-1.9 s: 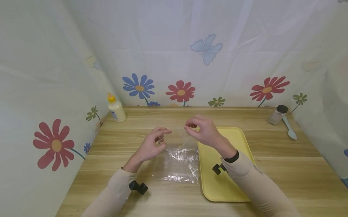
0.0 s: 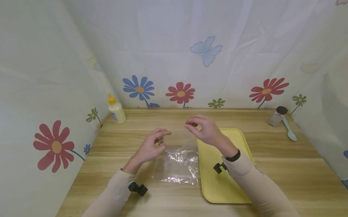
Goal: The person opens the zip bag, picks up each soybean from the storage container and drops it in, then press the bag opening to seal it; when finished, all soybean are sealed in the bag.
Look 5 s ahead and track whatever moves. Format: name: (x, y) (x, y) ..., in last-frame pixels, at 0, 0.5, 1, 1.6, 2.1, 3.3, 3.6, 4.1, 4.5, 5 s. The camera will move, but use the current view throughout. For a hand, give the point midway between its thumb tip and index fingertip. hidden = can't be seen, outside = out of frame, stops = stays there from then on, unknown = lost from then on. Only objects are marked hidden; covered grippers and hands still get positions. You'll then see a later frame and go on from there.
right hand: (182, 126) (188, 124) (191, 124) (196, 124) (198, 125) (203, 128) (204, 128) (205, 130) stops

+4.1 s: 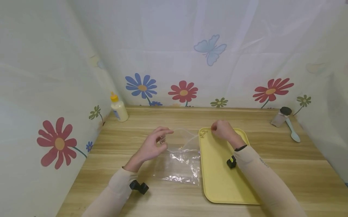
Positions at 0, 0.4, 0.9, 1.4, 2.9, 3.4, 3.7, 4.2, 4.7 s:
small yellow soybean: hidden hidden hidden (213, 132) (206, 125) (202, 123) (200, 123) (196, 126) (193, 127)
right hand: (208, 129) (208, 130) (208, 132) (209, 131) (202, 124) (199, 123) (197, 123) (193, 126) (190, 127)

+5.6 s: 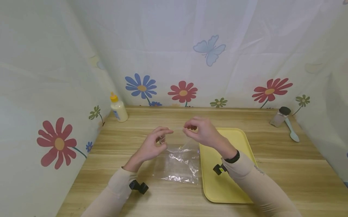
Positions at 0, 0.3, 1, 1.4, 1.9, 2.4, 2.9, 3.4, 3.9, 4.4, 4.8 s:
right hand: (181, 129) (182, 128) (192, 125) (194, 127) (197, 130) (198, 132) (199, 133) (199, 135) stops

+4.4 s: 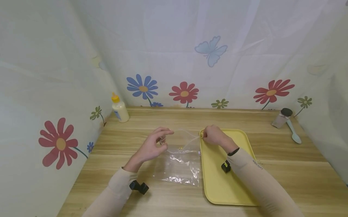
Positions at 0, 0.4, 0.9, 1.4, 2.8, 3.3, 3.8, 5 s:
small yellow soybean: hidden (204, 137) (205, 135) (204, 132) (197, 126) (192, 129) (187, 132) hidden
right hand: (200, 138) (201, 137) (201, 134) (201, 131) (194, 126) (189, 130) (184, 133) (192, 126)

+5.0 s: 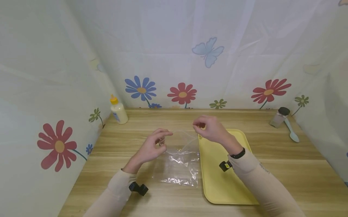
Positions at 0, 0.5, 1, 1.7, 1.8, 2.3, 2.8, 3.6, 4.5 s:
right hand: (190, 126) (193, 127) (195, 129) (197, 134) (197, 134) (197, 138) (197, 139) (198, 139) (199, 135)

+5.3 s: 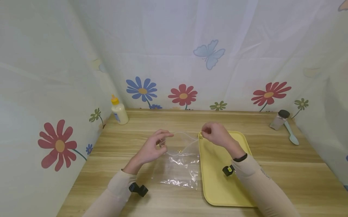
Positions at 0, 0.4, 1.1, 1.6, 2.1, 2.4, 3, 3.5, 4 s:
small yellow soybean: (202, 132) (200, 129) (195, 129) (188, 132) (184, 133) hidden hidden hidden hidden
right hand: (198, 132) (197, 129) (192, 129) (185, 132) (181, 134) (182, 134) (187, 129) (191, 128) (194, 129)

